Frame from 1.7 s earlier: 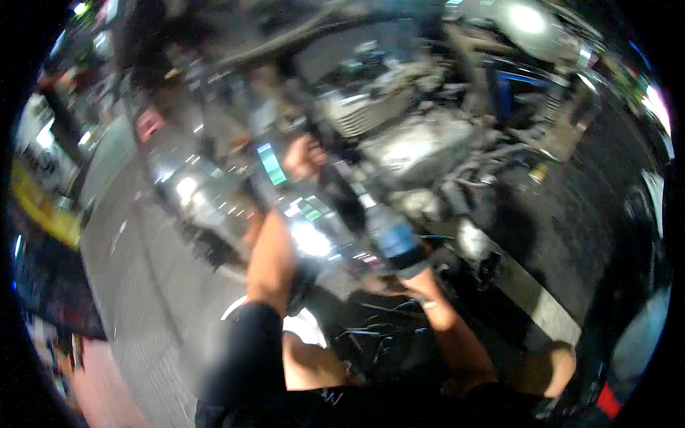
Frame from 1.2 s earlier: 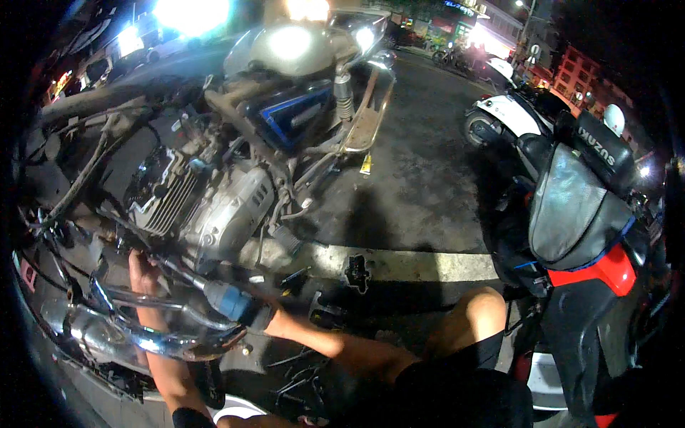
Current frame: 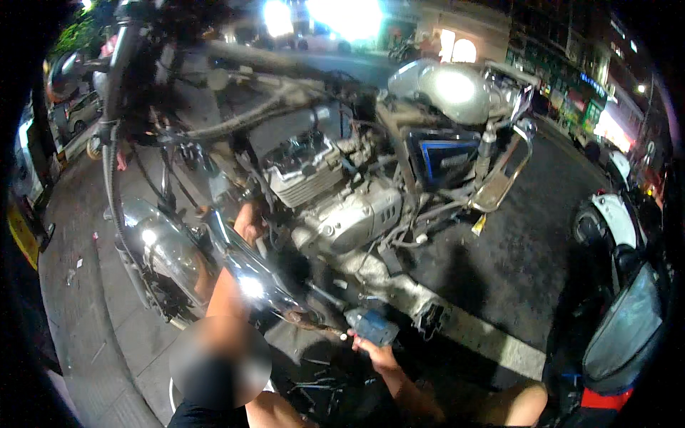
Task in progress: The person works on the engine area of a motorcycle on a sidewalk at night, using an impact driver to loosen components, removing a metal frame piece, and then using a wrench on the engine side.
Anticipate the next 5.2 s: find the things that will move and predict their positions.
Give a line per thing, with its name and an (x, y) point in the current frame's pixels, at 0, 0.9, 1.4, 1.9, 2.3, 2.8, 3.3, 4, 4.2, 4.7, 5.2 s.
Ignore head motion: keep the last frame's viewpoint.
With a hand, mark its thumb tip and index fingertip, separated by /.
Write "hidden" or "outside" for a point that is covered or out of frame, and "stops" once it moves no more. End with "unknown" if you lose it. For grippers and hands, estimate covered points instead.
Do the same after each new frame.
blue cordless impact driver: (370, 325) (360, 361) (357, 362) (347, 356) stops
long steel mounting bolt: hidden hidden hidden hidden hidden hidden hidden hidden (314, 236) (338, 342) (256, 387)
left hand: (256, 192)/(265, 198) (257, 198)/(264, 202) (264, 198)/(266, 192) (259, 206)/(260, 213) (264, 205)/(260, 211) (265, 203)/(263, 213) (263, 202)/(263, 211) (264, 202)/(264, 213) (266, 204)/(267, 212) (254, 268)/(261, 264) (235, 402)/(231, 394)
right hand: (358, 340)/(357, 330) (358, 384)/(357, 380) (366, 384)/(367, 381) (286, 231)/(286, 240) (287, 234)/(290, 239) (302, 223)/(306, 224) (299, 224)/(300, 225) (302, 228)/(303, 231) (312, 243)/(317, 243) (334, 350)/(340, 353) (263, 386)/(261, 379)

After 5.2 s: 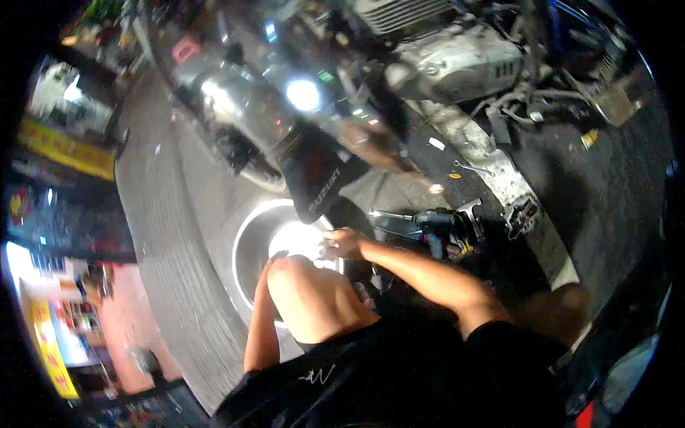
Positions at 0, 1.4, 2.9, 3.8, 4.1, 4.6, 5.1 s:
blue cordless impact driver: (432, 224) (432, 229) (440, 180) (443, 177) (431, 181) (436, 181) (441, 182)
long steel mounting bolt: (325, 247) hidden (286, 233) stops
left hand: (292, 266)/(291, 256) (388, 95)/(394, 96) (427, 99)/(439, 101) (401, 75)/(406, 62) (395, 75)/(403, 62) (392, 72)/(399, 64) (402, 62)/(412, 55)
right hand: (327, 248)/(327, 240) (436, 250)/(442, 249) (427, 176)/(433, 168) (426, 181)/(425, 177) (422, 175)/(413, 179) (421, 176)/(417, 174) (429, 182)/(431, 174)

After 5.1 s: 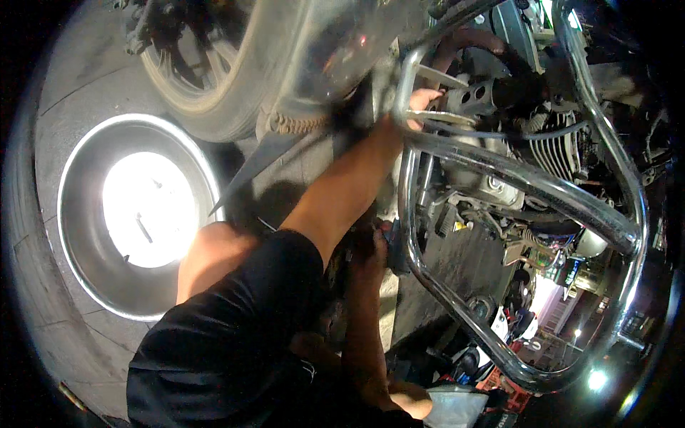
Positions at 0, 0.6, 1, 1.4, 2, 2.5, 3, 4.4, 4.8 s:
blue cordless impact driver: (396, 246) (389, 250) (343, 261) (315, 268) (340, 285) stops
chrome tubular crash bar: (519, 177) (519, 177) (519, 177) (519, 177) (519, 177) (488, 181) (403, 75) (435, 113) (411, 62)
left hand: (442, 94)/(457, 102) (425, 85)/(430, 81) (433, 94)/(443, 89) (416, 116)/(421, 123) (354, 197)/(348, 189) (163, 222)/(157, 223) (264, 94)/(213, 102) (524, 84)/(513, 119) (506, 83)/(495, 90)
right hand: (378, 231)/(375, 214) (361, 242)/(355, 228) (319, 271)/(311, 264) (308, 290)/(303, 288) (452, 244)/(443, 238) (485, 238)/(444, 240) (410, 191)/(399, 179) (410, 220)/(397, 204) (369, 290)/(367, 270)

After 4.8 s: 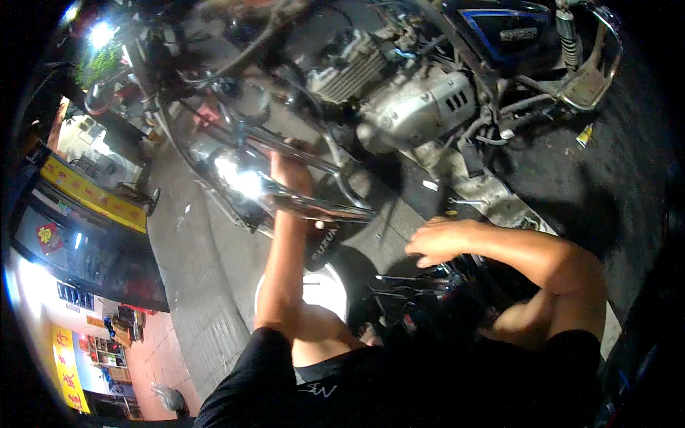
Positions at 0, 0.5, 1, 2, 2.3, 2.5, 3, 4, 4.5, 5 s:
chrome tubular crash bar: (273, 177) (273, 181) (286, 177) (305, 164) (304, 166) (299, 168) (286, 176) (311, 149) (317, 142) (269, 165)
left hand: (274, 150)/(290, 143) (337, 198)/(343, 198) (328, 200)/(339, 193) (341, 189)/(350, 185) (337, 183)/(346, 180) (332, 189)/(339, 185) (300, 186)/(303, 183) (285, 141)/(292, 137) (289, 139)/(297, 135) (276, 150)/(287, 146)
right hand: (422, 266)/(415, 252) (433, 214)/(437, 206) (451, 180)/(454, 176) (415, 51)/(423, 56) (414, 49)/(423, 54) (412, 60)/(419, 66) (416, 75)/(419, 80) (308, 120)/(315, 117) (300, 104)/(302, 109) (353, 157)/(360, 165)

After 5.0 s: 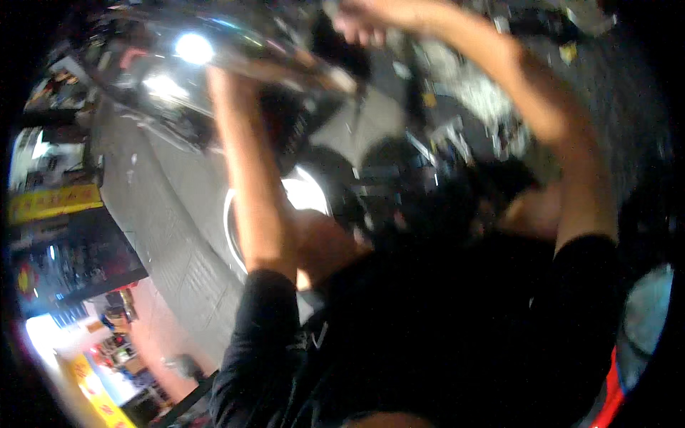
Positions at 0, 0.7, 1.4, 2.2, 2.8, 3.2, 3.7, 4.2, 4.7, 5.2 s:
chrome tubular crash bar: (219, 48) (217, 67) (231, 67) (251, 72) (243, 62) stops
left hand: (228, 27)/(243, 19) (233, 56)/(241, 46) (254, 51)/(251, 38) (264, 62)/(265, 56) (295, 123)/(291, 105) (294, 114)/(293, 99) (290, 121)/(291, 100) (287, 132)/(291, 106) (277, 108)/(283, 84) (280, 77)/(279, 66)
right hand: (343, 19)/(350, 31) (430, 157)/(434, 149) (450, 104)/(452, 102) (463, 112)/(466, 105) (422, 168)/(427, 160) (402, 173)/(401, 168) (398, 186)/(400, 182) (443, 150)/(446, 148) (437, 149)/(440, 147) (485, 89)/(487, 87)

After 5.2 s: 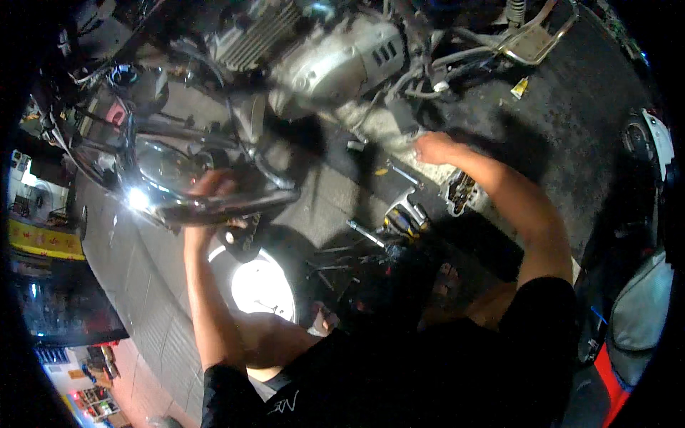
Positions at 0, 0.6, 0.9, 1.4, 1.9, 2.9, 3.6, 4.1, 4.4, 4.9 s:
chrome tubular crash bar: (195, 173) (193, 168) (176, 169) (172, 165) (185, 181) (178, 159) (176, 141) (172, 144) (173, 141) (171, 137)
silver wrench: (405, 175) (405, 175) (405, 175) (405, 175) (405, 175) (402, 176) (416, 37) (349, 0) (341, 16) (342, 26)
left hand: (224, 186)/(223, 175) (87, 181)/(94, 157) (75, 153)/(79, 132) (115, 117)/(124, 97) (103, 170)/(106, 152) (85, 155)/(104, 149) (101, 121)/(115, 117) (106, 136)/(112, 127) stops
right hand: (421, 157)/(424, 154) (448, 119)/(454, 117) (433, 128)/(439, 124) (435, 77)/(443, 82) (425, 210)/(421, 204) (413, 178)/(414, 173) (406, 46)/(404, 52) outside (319, 8)/outside (321, 18)/(315, 4)

